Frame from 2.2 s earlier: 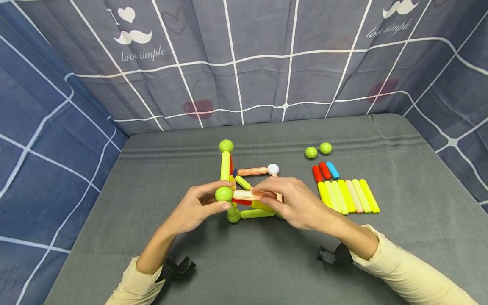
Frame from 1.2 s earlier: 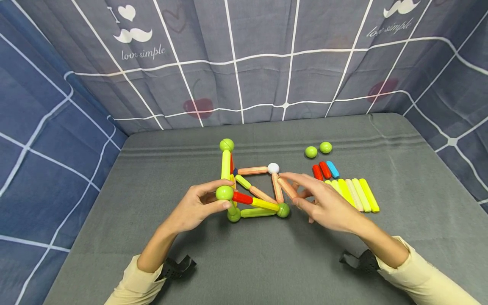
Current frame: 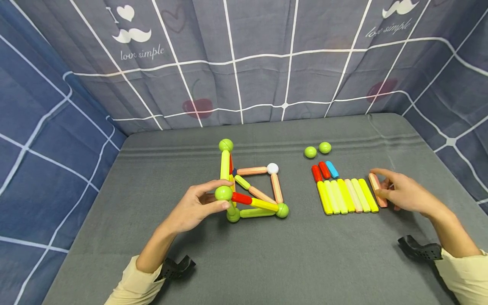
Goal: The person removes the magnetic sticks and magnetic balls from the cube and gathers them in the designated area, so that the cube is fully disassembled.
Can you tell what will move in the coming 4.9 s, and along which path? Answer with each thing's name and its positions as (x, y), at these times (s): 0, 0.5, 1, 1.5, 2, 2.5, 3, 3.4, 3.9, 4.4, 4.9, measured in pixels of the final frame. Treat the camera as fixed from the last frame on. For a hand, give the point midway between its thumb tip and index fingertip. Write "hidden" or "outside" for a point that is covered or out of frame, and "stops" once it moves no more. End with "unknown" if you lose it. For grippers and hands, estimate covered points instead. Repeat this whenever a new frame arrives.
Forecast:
short red magnetic stick: (242, 198) (242, 198) (242, 198) (242, 198) (241, 198) (241, 198) (241, 196) (249, 187) (255, 180) (277, 172) (332, 158)
right hand: (373, 182) (371, 184) (364, 179) (283, 197) (237, 203) (233, 202) (233, 200) (242, 186) (247, 181) (275, 174) (330, 156)

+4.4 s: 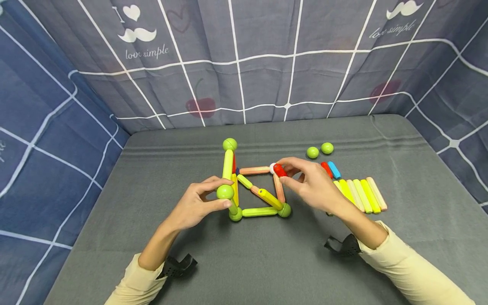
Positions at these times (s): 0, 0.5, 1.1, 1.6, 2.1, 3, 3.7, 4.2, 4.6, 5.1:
short red magnetic stick: (280, 171) (335, 159) (341, 166) (342, 171) stops
long yellow magnetic stick: (270, 199) (270, 199) (270, 199) (270, 199) (270, 199) (271, 199) (273, 197) (274, 193) (277, 194) (304, 184)
right hand: (277, 174) (333, 156) (338, 163) (340, 164) (330, 162) (277, 206) (270, 208) (271, 203) (273, 202) (303, 180)

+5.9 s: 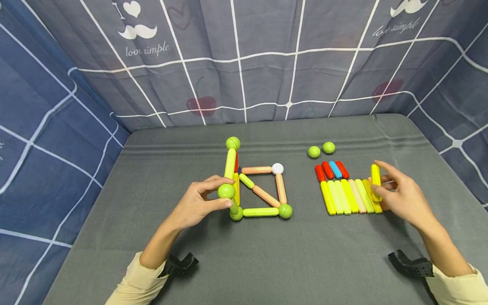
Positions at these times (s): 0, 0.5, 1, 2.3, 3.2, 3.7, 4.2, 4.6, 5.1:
long yellow magnetic stick: (376, 182) (387, 189) stops
green magnetic ball: (226, 191) (226, 192) (226, 192) (227, 193) (240, 204) (243, 205) (267, 204) (289, 201) (294, 200)
long pale green magnetic stick: (234, 206) (234, 206) (234, 206) (234, 206) (247, 217) (249, 218) (270, 216) (286, 211) (289, 210)
long pale green magnetic stick: (230, 164) (230, 164) (230, 164) (230, 165) (230, 177) (231, 180) (242, 186) (256, 197) (261, 198)
left hand: (231, 195) (231, 195) (231, 195) (231, 195) (243, 205) (218, 154) (220, 168) (227, 194) (231, 199)
right hand: (376, 174) (387, 184) (386, 186) (285, 213) (287, 201) (287, 197) (286, 179) (277, 168) (282, 167)

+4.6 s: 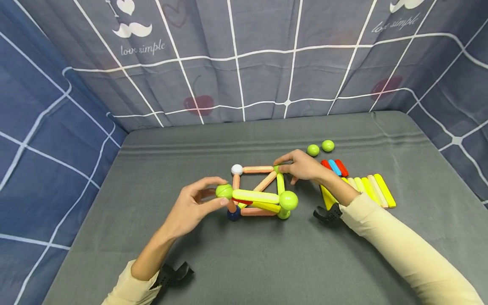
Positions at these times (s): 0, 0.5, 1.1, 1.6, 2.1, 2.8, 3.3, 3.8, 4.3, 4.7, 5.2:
green magnetic ball: (288, 201) (293, 200) (293, 207) (293, 193) (293, 195) (314, 161) (344, 140) (341, 143) stops
long pale green magnetic stick: (285, 212) (288, 211) (288, 206) (289, 200) (289, 200) (289, 200) (289, 200) (289, 200) (289, 200) (289, 200) (287, 196)
left hand: (225, 195) (229, 199) stops
right hand: (276, 168) (281, 166) (283, 206) (283, 194) (285, 197) (310, 160) (342, 136) (341, 140) (341, 134) (302, 172) (283, 207)

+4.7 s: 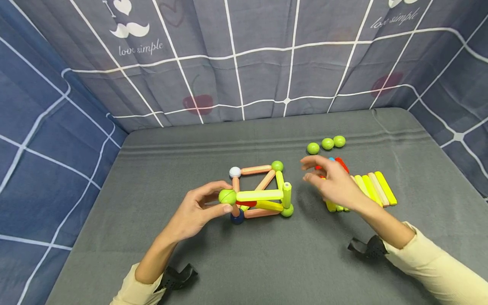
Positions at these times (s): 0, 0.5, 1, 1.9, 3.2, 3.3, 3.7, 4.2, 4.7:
long pale green magnetic stick: (287, 196) (285, 194) (289, 194) (353, 178) (392, 185) stops
right hand: (301, 170) (283, 205) (286, 203) (354, 171) (393, 178) (394, 178) (395, 179) (397, 177) (342, 180)

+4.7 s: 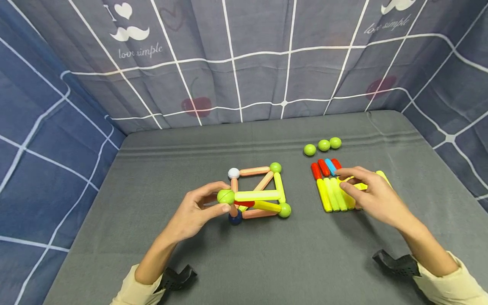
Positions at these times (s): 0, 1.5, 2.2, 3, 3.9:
long pale green magnetic stick: (258, 196) (258, 201) (281, 194) (356, 182) (394, 185)
right hand: (338, 180) (258, 204) (276, 195) (352, 176) (395, 176)

